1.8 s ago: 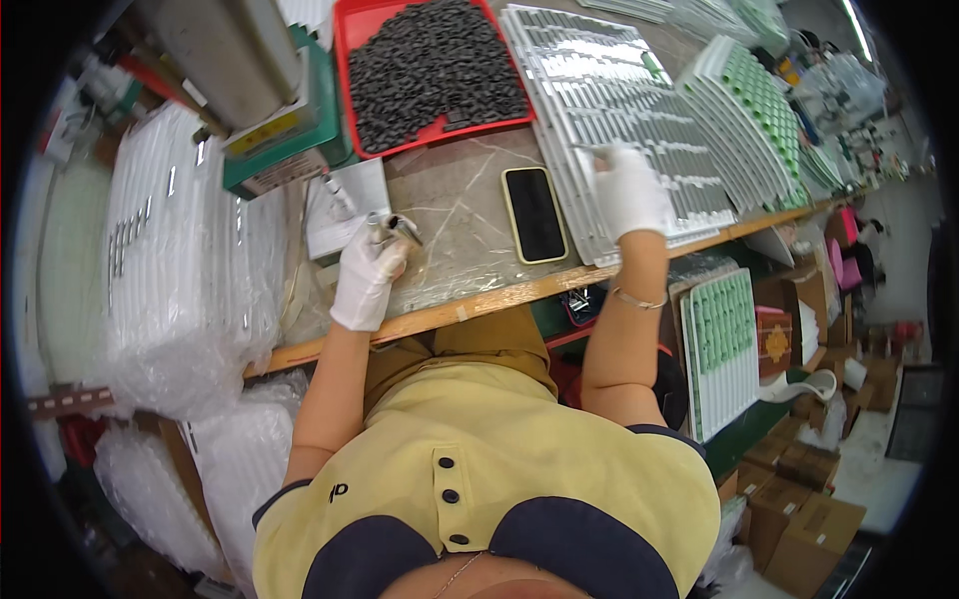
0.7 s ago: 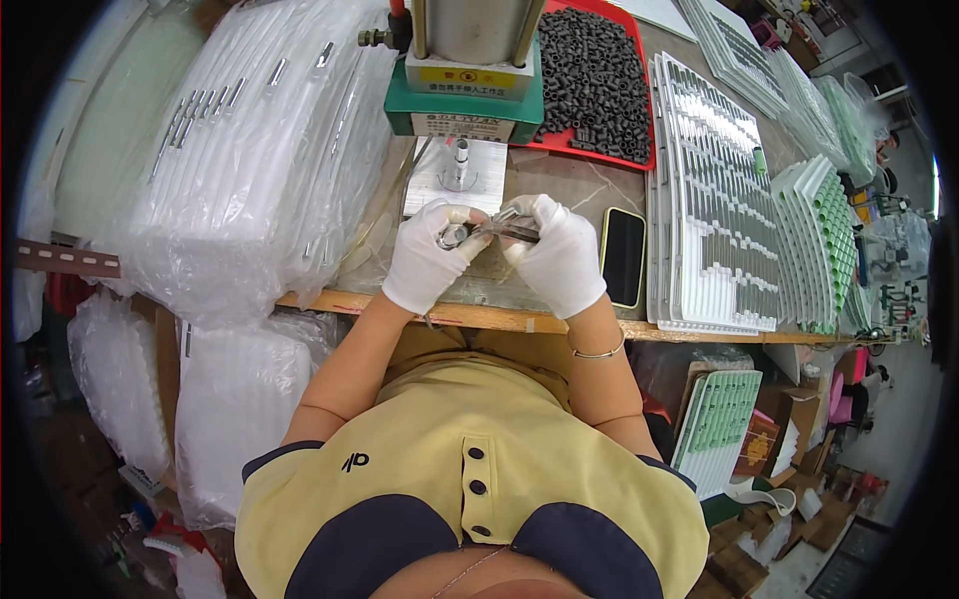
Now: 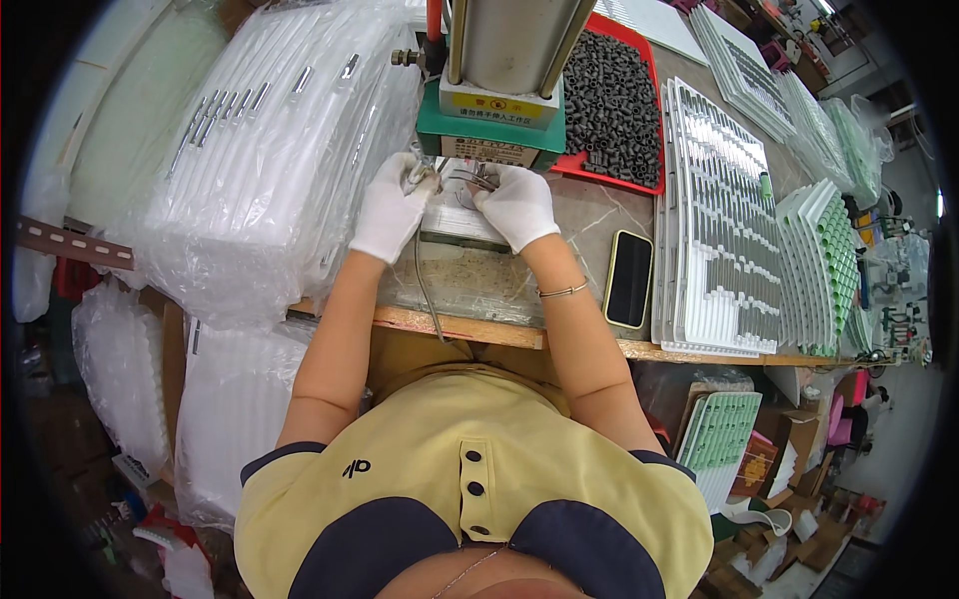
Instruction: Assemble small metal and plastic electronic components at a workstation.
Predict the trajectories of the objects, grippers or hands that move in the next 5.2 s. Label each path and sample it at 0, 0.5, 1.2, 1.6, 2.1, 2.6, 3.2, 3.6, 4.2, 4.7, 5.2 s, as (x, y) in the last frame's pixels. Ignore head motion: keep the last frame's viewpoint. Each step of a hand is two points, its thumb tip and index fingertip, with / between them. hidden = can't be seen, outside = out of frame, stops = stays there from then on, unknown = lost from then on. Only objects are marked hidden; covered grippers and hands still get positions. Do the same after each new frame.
metal tweezers: (477, 180) (540, 259) (596, 170) (588, 155) (601, 195) (573, 245) (707, 254) (714, 274) (535, 255) (518, 210) (496, 196)
bunch of shiny silver tubes: (418, 177) (481, 270) (296, 77) (275, 94) (474, 223) (501, 241) (483, 235) (494, 238) (466, 245) (457, 180) (400, 198)
left hand: (439, 178)/(425, 175) (493, 287)/(484, 266) (300, 84)/(283, 78) (298, 108)/(291, 109) (495, 244)/(486, 226) (513, 260)/(508, 241) (508, 256)/(510, 236) (521, 263)/(519, 242) (498, 267)/(492, 245) (475, 200)/(461, 181) (422, 203)/(421, 202)
right hand: (478, 193)/(487, 176) (510, 266)/(505, 248) (604, 175)/(608, 180) (596, 159)/(597, 162) (590, 195)/(591, 191) (585, 252)/(588, 248) (700, 268)/(699, 266) (706, 275)/(722, 283) (521, 255)/(529, 238) (495, 216)/(507, 201) (484, 207)/(502, 180)

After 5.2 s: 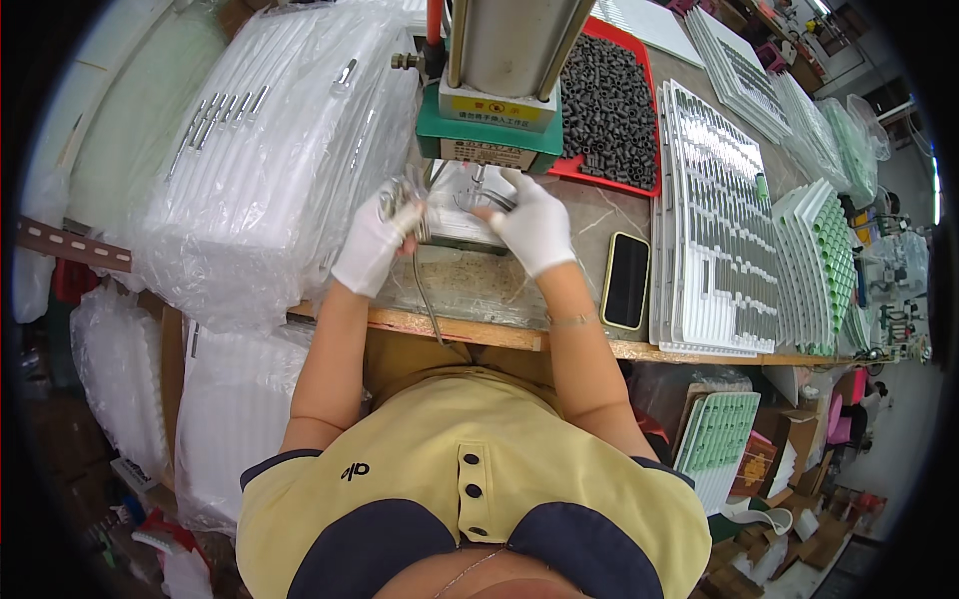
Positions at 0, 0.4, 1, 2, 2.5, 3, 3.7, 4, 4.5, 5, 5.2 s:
metal tweezers: (498, 199) (535, 260) (607, 174) (548, 247) (530, 266) (716, 281) (523, 262) (515, 198) (473, 190) (518, 260) (529, 265)
bunch of shiny silver tubes: (402, 201) (475, 267) (252, 80) (459, 245) (481, 260) (481, 248) (473, 250) (463, 174) (401, 196) (455, 269) (473, 274)
left hand: (424, 205)/(423, 204) (478, 279)/(468, 261) (263, 101)/(244, 90) (478, 261)/(467, 236) (500, 275)/(488, 257) (509, 268)/(501, 250) (504, 266)/(487, 240) (475, 196)/(462, 171) (427, 210)/(421, 200) (476, 284)/(463, 267) (482, 287)/(469, 268)
right hand: (485, 210)/(504, 183) (508, 261)/(509, 244) (613, 180)/(614, 178) (555, 253)/(553, 243) (564, 273)/(563, 272) (708, 279)/(717, 286) (508, 260)/(515, 246) (501, 204)/(513, 191) (475, 203)/(488, 184) (494, 265)/(493, 242) (500, 266)/(502, 249)

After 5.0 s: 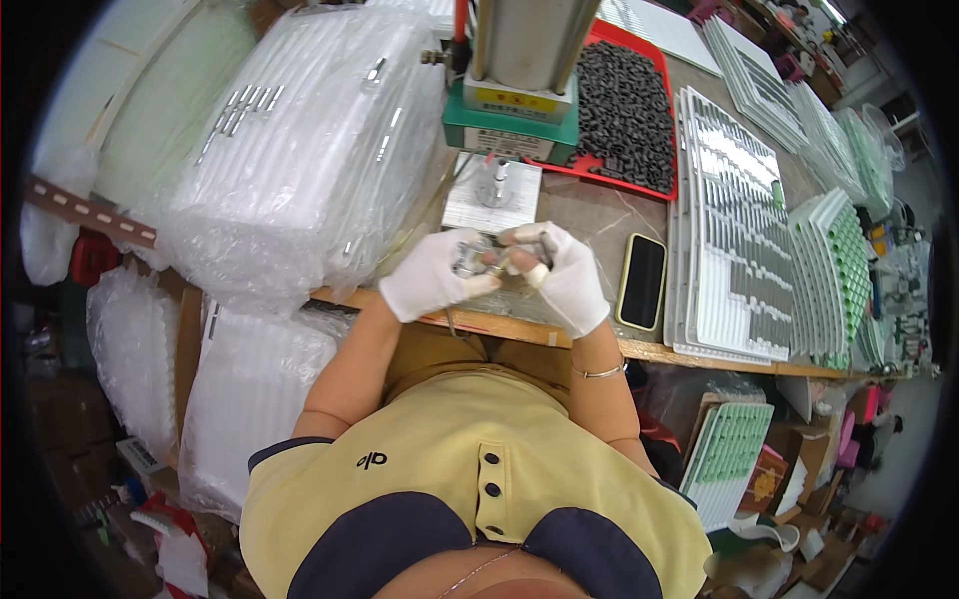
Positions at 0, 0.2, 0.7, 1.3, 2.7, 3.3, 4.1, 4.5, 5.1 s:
metal tweezers: (536, 252) (547, 258) (633, 229) (613, 174) (572, 251) (569, 263) (687, 272) (535, 259) (513, 182)
bunch of shiny silver tubes: (475, 259) (492, 264) (187, 127) (181, 139) (471, 237) (514, 259) (509, 246) (495, 251) (480, 172)
small black plastic insert: hidden hidden hidden (601, 176) (525, 249) (542, 262) hidden hidden hidden
left hand: (495, 274)/(483, 258) (501, 277)/(488, 258) (200, 139)/(189, 141) (188, 150)/(182, 148) (481, 249)/(480, 228) (528, 271)/(526, 255) (535, 268)/(529, 249) (520, 269)/(508, 251) (492, 188)/(484, 176)
right hand: (513, 256)/(513, 235) (519, 258)/(521, 242) (633, 236)/(642, 233) (623, 174)/(623, 176) (593, 259)/(596, 254) (595, 274)/(600, 274) (683, 262)/(686, 260) (535, 262)/(543, 244) (504, 191)/(515, 180)

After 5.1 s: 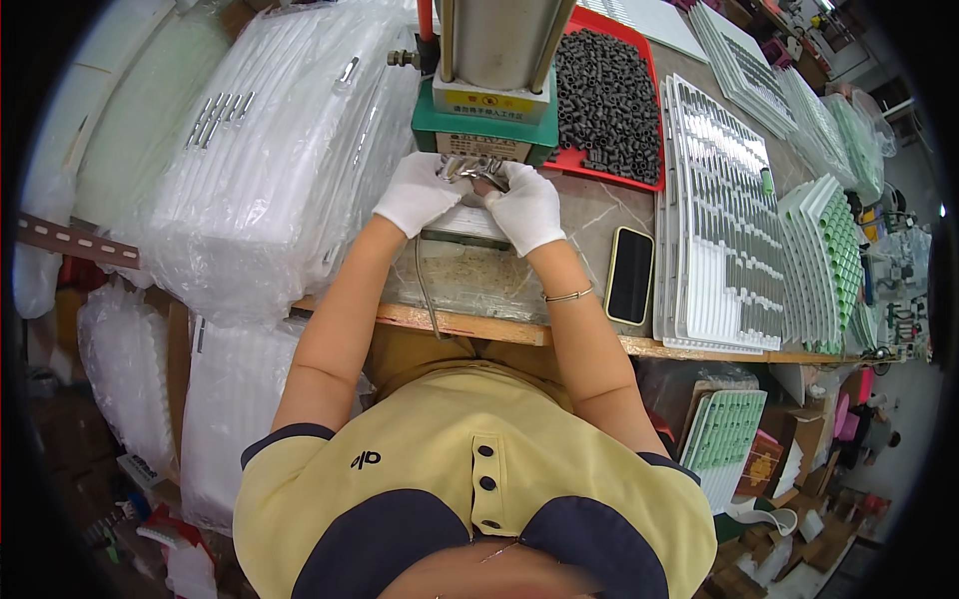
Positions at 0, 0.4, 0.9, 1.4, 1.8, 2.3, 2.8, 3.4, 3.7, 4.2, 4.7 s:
metal tweezers: (491, 178) (496, 194) (507, 277) (489, 285) (489, 292) (495, 300) (494, 299) (515, 293) (521, 286) stops
bunch of shiny silver tubes: (457, 169) (415, 210) (465, 300) (188, 348) (199, 332) (209, 347) (209, 351) (216, 345) stops
left hand: (469, 185)/(461, 173) (444, 222)/(435, 209) (478, 319)/(459, 304) (210, 345)/(204, 337) (219, 338)/(210, 329) (229, 340)/(210, 340) (233, 361)/(214, 356) (215, 336)/(205, 336) (218, 337)/(210, 337) (256, 355)/(247, 356) (209, 342)/(201, 338)
right hand: (482, 188)/(493, 176) (480, 210)/(501, 179) (490, 288)/(489, 277) (483, 296)/(482, 283) (479, 301)/(477, 290) (484, 306)/(482, 296) (482, 304)/(482, 295) (501, 298)/(502, 290) (506, 286)/(508, 280) stops

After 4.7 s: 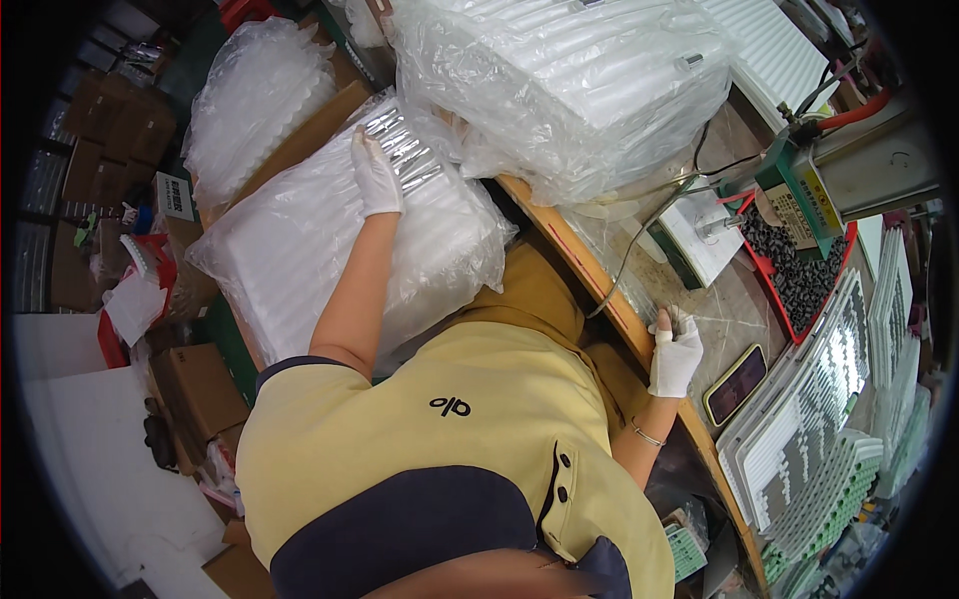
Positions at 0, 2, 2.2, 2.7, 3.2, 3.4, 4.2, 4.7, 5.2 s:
metal tweezers: (668, 320) (663, 321) (664, 326) (771, 327) (773, 292) (780, 298) (762, 370) (782, 449) (764, 359)
shiny silver tube: hidden hidden hidden outside (620, 204) (694, 258) (705, 315) (706, 307) (704, 267)
small black plastic insert: hidden hidden hidden hidden (765, 282) (768, 279) (711, 319) hidden hidden
slim grey metal sleeve: hidden hidden hidden hidden hidden hidden hidden (788, 443) (763, 342)
left hand: (372, 137)/(362, 128) (334, 236)/(300, 226) (370, 130)/(348, 102) (568, 0)/outside (620, 202)/(631, 183) (684, 267)/(692, 252) (698, 325)/(706, 310) (702, 316)/(712, 302) (700, 293)/(704, 287)
right hand: (660, 314)/(663, 308) (651, 316)/(656, 307) (660, 319)/(656, 313) (769, 330)/(771, 328) (779, 301)/(777, 304) (778, 307)/(777, 301) (758, 407)/(762, 397) (781, 445)/(782, 459) (753, 340)/(760, 341)

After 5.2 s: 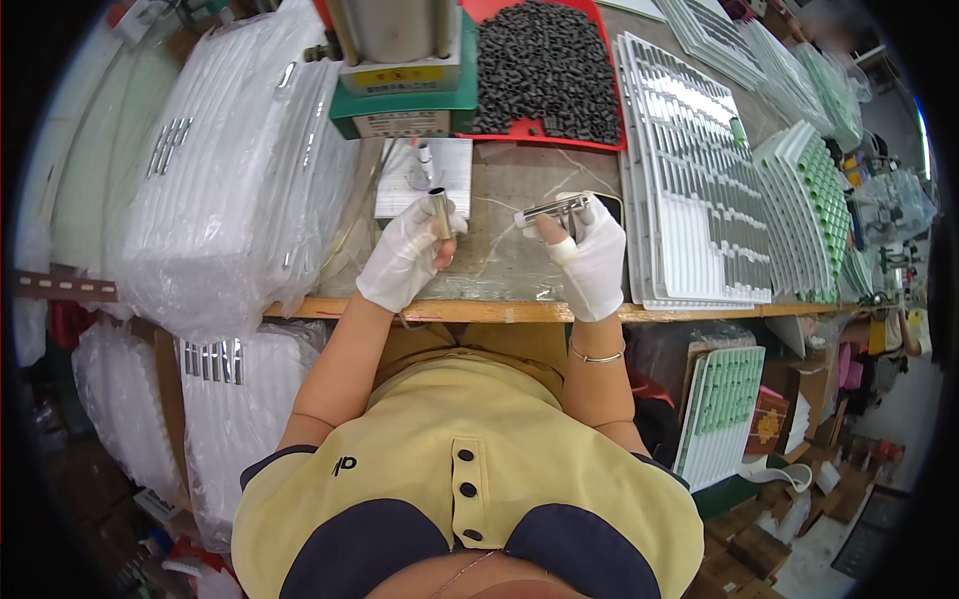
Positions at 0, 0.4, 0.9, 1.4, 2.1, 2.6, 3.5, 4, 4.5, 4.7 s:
metal tweezers: (566, 222) (522, 224) (474, 231) (419, 165) (496, 229) (570, 175) (550, 125) (517, 217) (488, 245) (521, 232)
shiny silver tube: (441, 213) (449, 226) (435, 223) (350, 158) (441, 257) (147, 157) (394, 230) (454, 235) (461, 254) (448, 250)
slim grey metal sleeve: (548, 210) (503, 208) (465, 216) hidden hidden hidden hidden hidden hidden hidden
left hand: (459, 234)/(460, 225) (455, 240)/(450, 220) (456, 237)/(444, 216) (371, 167)/(362, 155) (455, 272)/(441, 253) (159, 166)/(153, 167) (417, 244)/(408, 220) (469, 240)/(463, 224) (474, 255)/(470, 244) (469, 255)/(461, 246)
right hand: (534, 222)/(546, 212) (495, 223)/(505, 206) (454, 234)/(466, 214) (426, 174)/(442, 156) (472, 245)/(468, 223) (579, 180)/(577, 179) (553, 131)/(553, 130) (536, 221)/(537, 220) (513, 236)/(517, 243) (563, 246)/(561, 239)

